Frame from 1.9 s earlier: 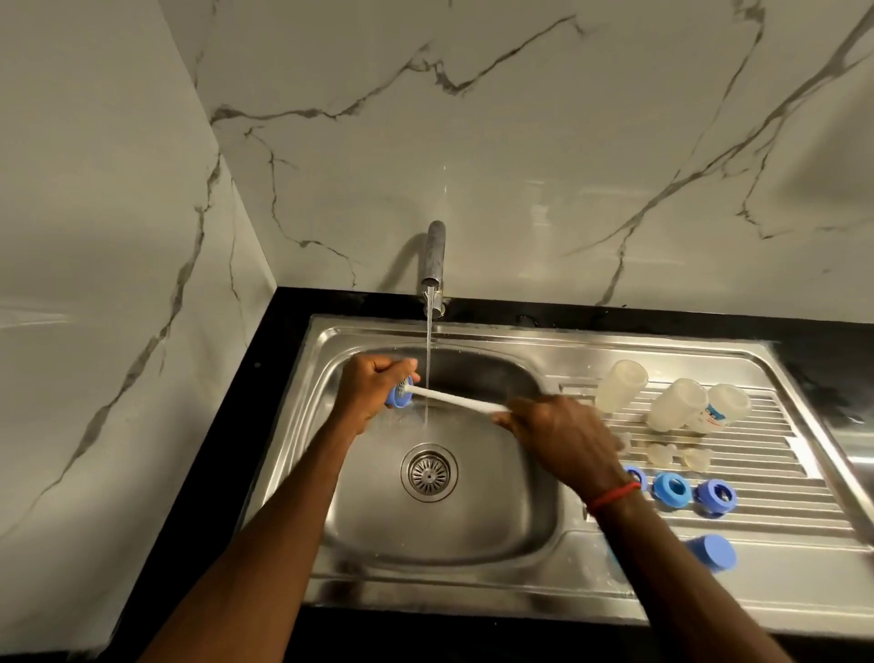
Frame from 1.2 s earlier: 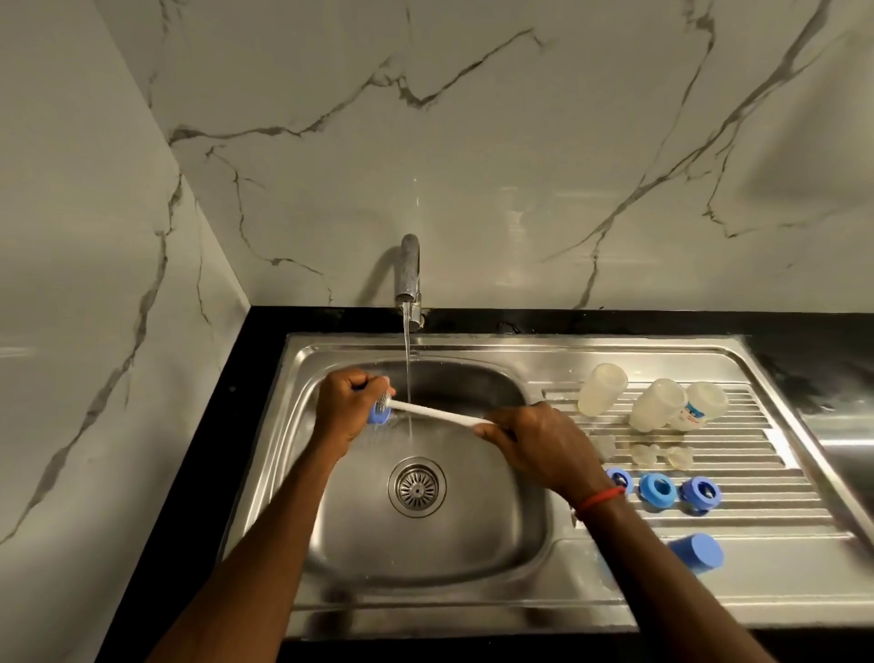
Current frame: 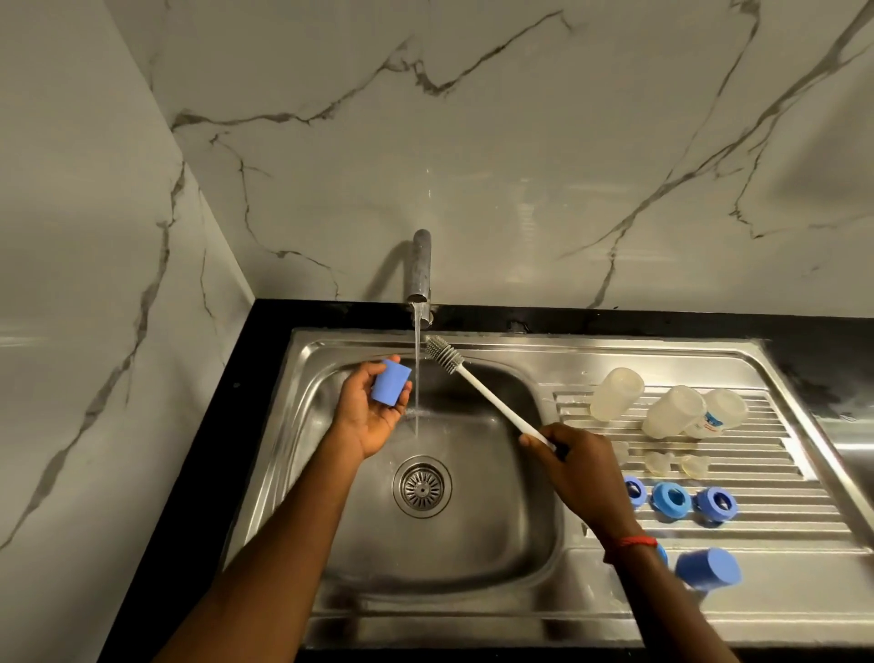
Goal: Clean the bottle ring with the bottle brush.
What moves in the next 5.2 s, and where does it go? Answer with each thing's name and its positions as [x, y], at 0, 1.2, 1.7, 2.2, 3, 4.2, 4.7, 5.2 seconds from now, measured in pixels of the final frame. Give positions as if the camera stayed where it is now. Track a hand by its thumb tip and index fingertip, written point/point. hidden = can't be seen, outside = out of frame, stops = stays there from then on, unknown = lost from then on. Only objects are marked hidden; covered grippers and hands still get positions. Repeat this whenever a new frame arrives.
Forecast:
white and grey bottle brush: [508, 413] [496, 411] [507, 418] [498, 415] [508, 422] [534, 445] [600, 434] [803, 478]
periwinkle blue bottle cap: [391, 383] [417, 346] [428, 354] [413, 348] [411, 378] [425, 461] [554, 429] [782, 503]
left hand: [384, 369]/[399, 364] [412, 340]/[408, 335] [418, 343]/[428, 354] [423, 369]/[408, 335] [426, 399]/[414, 364] [418, 477]/[434, 454] [547, 459]/[545, 409] [771, 526]/[773, 464]
right hand: [525, 437]/[531, 443] [510, 439]/[513, 449] [522, 445]/[520, 457] [512, 444]/[512, 452] [523, 450]/[521, 462] [546, 471]/[548, 483] [617, 462]/[623, 492] [815, 510]/[805, 533]

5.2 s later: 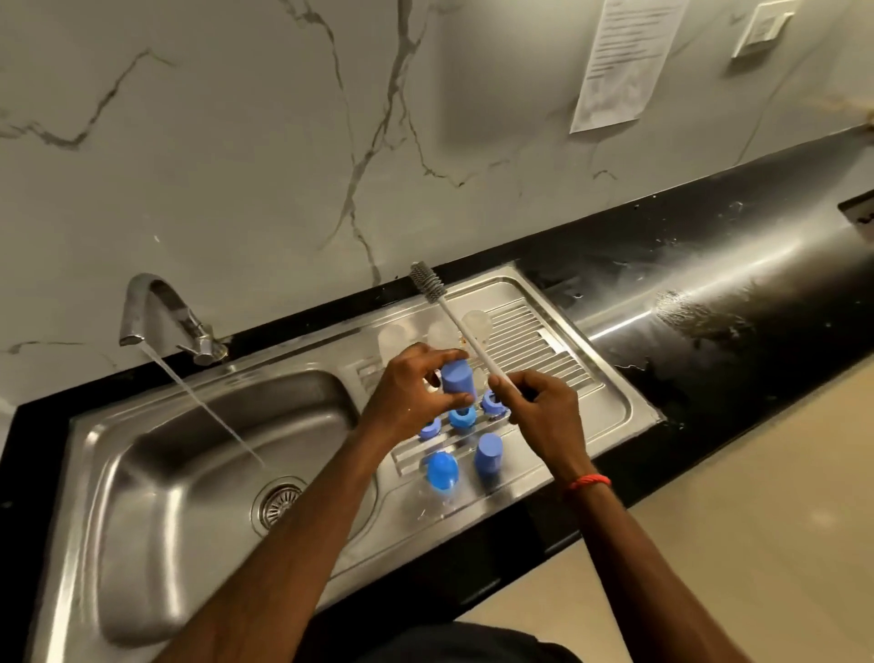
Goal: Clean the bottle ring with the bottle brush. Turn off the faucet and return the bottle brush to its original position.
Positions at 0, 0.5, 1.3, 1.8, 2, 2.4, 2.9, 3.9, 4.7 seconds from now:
white and grey bottle brush: [482, 355] [565, 372] [555, 370] [463, 367] [417, 382] [360, 433] [266, 502] [5, 583] outside
periwinkle blue bottle cap: [457, 380] [531, 418] [525, 435] stops
left hand: [471, 401]/[464, 354] [532, 431]/[546, 396] [544, 443]/[533, 391] [473, 382]/[459, 369] [425, 385]/[417, 377] [361, 425]/[359, 421] [262, 485]/[263, 493] [10, 577]/outside outside
right hand: [492, 375]/[498, 394] [571, 390]/[573, 404] [563, 390]/[566, 402] [478, 389]/[478, 402] [432, 403]/[436, 420] [367, 448]/[379, 466] [266, 528]/[284, 537] [62, 574]/[75, 571] [144, 473]/[145, 478]

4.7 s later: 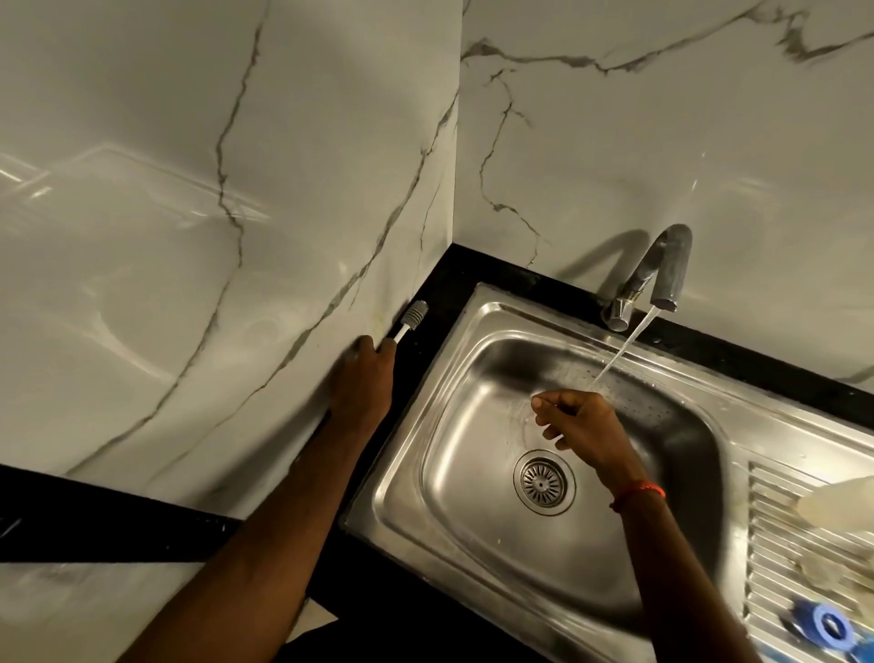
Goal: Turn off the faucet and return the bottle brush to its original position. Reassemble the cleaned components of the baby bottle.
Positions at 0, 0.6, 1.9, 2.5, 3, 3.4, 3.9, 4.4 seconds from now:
left hand: [376, 374]/[382, 359] [444, 353]/[426, 350] [573, 345]/[574, 316] [616, 373]/[612, 330] [695, 444]/[680, 382] [809, 513]/[777, 441] [834, 532]/[835, 489] [832, 580]/[826, 546]
right hand: [536, 401]/[533, 406] [609, 393]/[605, 403] [633, 312]/[634, 313] [632, 360]/[646, 335] [680, 439]/[704, 398] [772, 498]/[789, 464] outside [837, 579]/[838, 547]

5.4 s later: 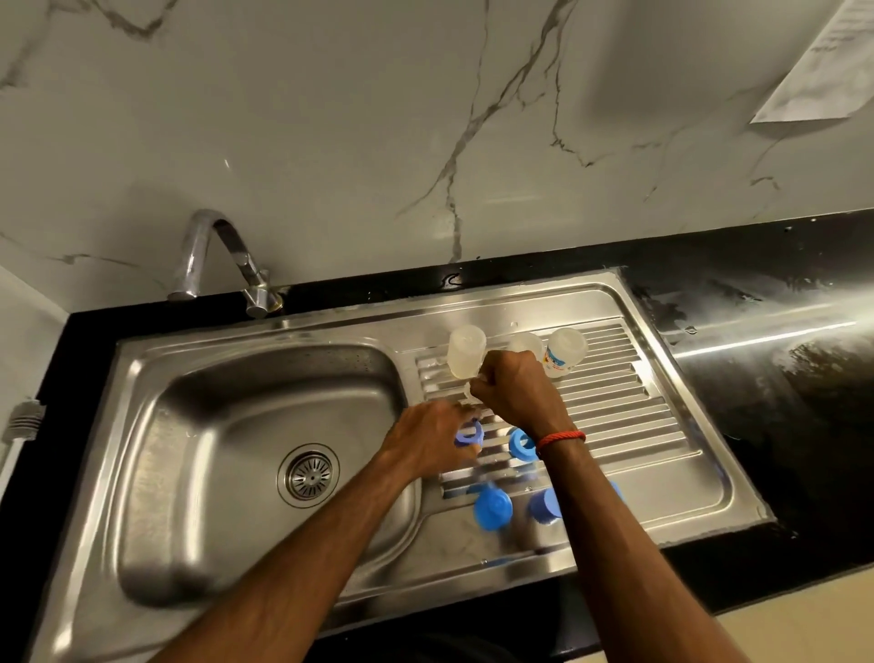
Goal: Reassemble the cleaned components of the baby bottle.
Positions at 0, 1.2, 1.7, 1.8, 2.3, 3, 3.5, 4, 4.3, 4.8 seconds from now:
periwinkle blue bottle ring: [470, 433] [270, 408] [277, 402] [275, 404] [273, 407] [247, 418] [286, 411] [285, 399] [285, 398] [306, 382]
clear bottle nipple: [474, 390] [318, 399] [306, 402] [300, 395] [277, 407] [247, 420] [279, 417] [278, 404] [278, 405] [304, 385]
left hand: [483, 439]/[480, 410] [279, 423]/[265, 384] [263, 414]/[266, 382] [258, 417]/[269, 387] [243, 417]/[272, 395] [204, 442]/[262, 415] [278, 429]/[285, 411] [285, 419]/[289, 398] [242, 400]/[282, 389] [285, 389]/[299, 376]
right hand: [475, 381]/[485, 377] [307, 413]/[320, 396] [303, 406]/[287, 385] [295, 403]/[286, 369] [259, 429]/[265, 386] [234, 455]/[241, 391] [250, 449]/[262, 403] [244, 444]/[265, 392] [256, 433]/[269, 388] [298, 413]/[302, 365]

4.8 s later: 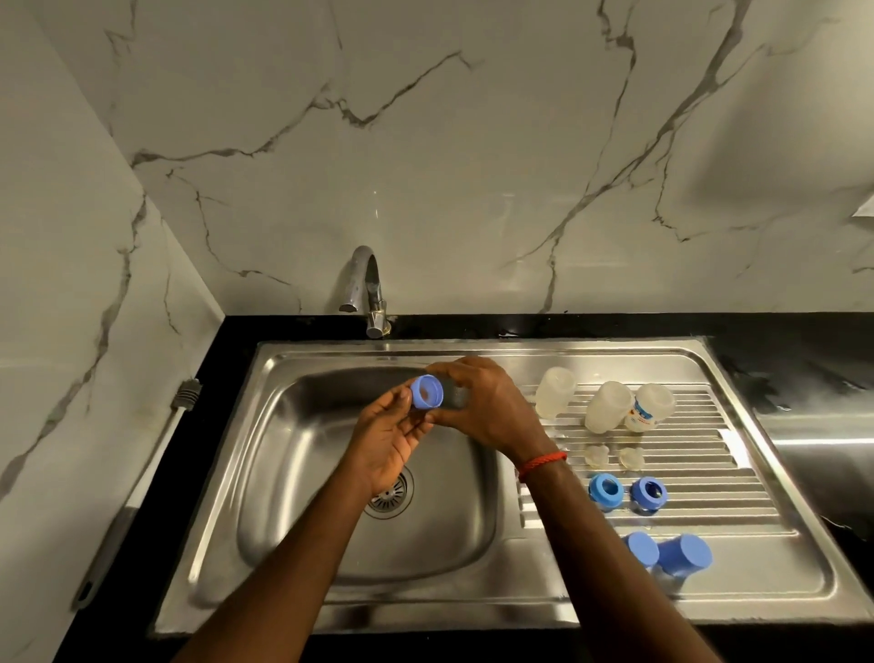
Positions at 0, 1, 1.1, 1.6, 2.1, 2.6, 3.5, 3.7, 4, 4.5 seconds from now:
periwinkle blue bottle ring: [426, 392] [444, 376] [442, 375] [419, 384] [396, 392] [387, 395] [363, 384] [365, 386] [361, 386] [371, 387]
clear bottle nipple: [426, 394] [443, 378] [441, 377] [416, 384] hidden hidden [340, 378] [341, 377] [336, 378] [346, 376]
clear plain baby bottle: [553, 392] [541, 379] [525, 371] [478, 357] [440, 391] [432, 394] [405, 399] [402, 414] [401, 404] [407, 417]
left hand: [408, 395]/[420, 386] [427, 381]/[436, 368] [425, 380]/[435, 368] [408, 385]/[411, 374] [389, 394]/[389, 377] [387, 396]/[385, 373] [354, 385]/[372, 379] [361, 389]/[377, 369] [359, 388]/[375, 371] [364, 386]/[382, 370]
right hand: [423, 415]/[430, 376] [534, 387]/[539, 359] [517, 378]/[529, 351] [475, 379]/[479, 339] [439, 419]/[435, 372] [435, 423]/[427, 385] [399, 428]/[412, 371] [426, 379]/[410, 399] [392, 424]/[415, 370] [394, 405]/[400, 404]

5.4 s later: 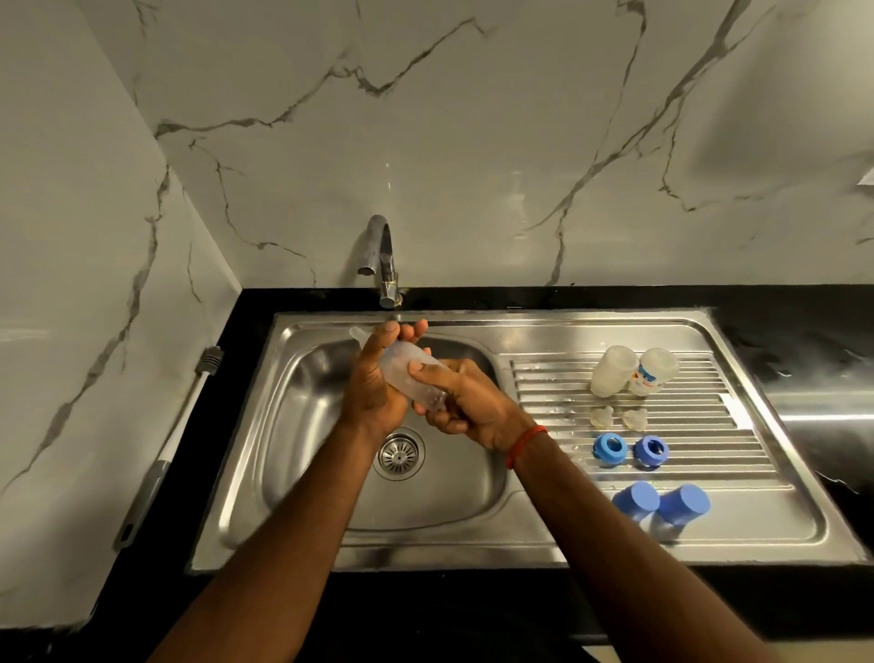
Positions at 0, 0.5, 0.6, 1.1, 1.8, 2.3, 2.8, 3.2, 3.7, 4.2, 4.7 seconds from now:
periwinkle blue bottle cap: [635, 502] [635, 502] [635, 502] [635, 502] [635, 502] [635, 502] [630, 489] [584, 389] [521, 394] [506, 393] [493, 397]
periwinkle blue bottle ring: [417, 327] [430, 320] [445, 331] [505, 390] [502, 392] [514, 393] [514, 400] [507, 401] [484, 394] [473, 391] [468, 394]
clear bottle nipple: [359, 335] [417, 301] [434, 311] [512, 375] [509, 377] [521, 376] [522, 391] [517, 398] hidden hidden hidden
clear plain baby bottle: [412, 373] [455, 357] [469, 368] [492, 423] [487, 428] [499, 429] [494, 432] [477, 405] [457, 399] [447, 398] [446, 402]
left hand: [409, 327]/[416, 332] [449, 327]/[456, 334] [466, 345]/[466, 340] [512, 415]/[505, 392] [509, 413]/[499, 397] [520, 416]/[511, 395] [516, 429]/[503, 394] [505, 430]/[497, 390] [489, 421]/[485, 374] [477, 417]/[472, 369] [477, 415]/[468, 373]
right hand: [410, 366]/[405, 381] [462, 357]/[466, 330] [492, 361]/[495, 350] [567, 489]/[555, 441] [577, 503]/[559, 457] [620, 484]/[613, 462] [614, 483]/[611, 457] [569, 401]/[568, 369] [517, 398]/[509, 367] [504, 396]/[494, 363] [492, 381]/[492, 365]

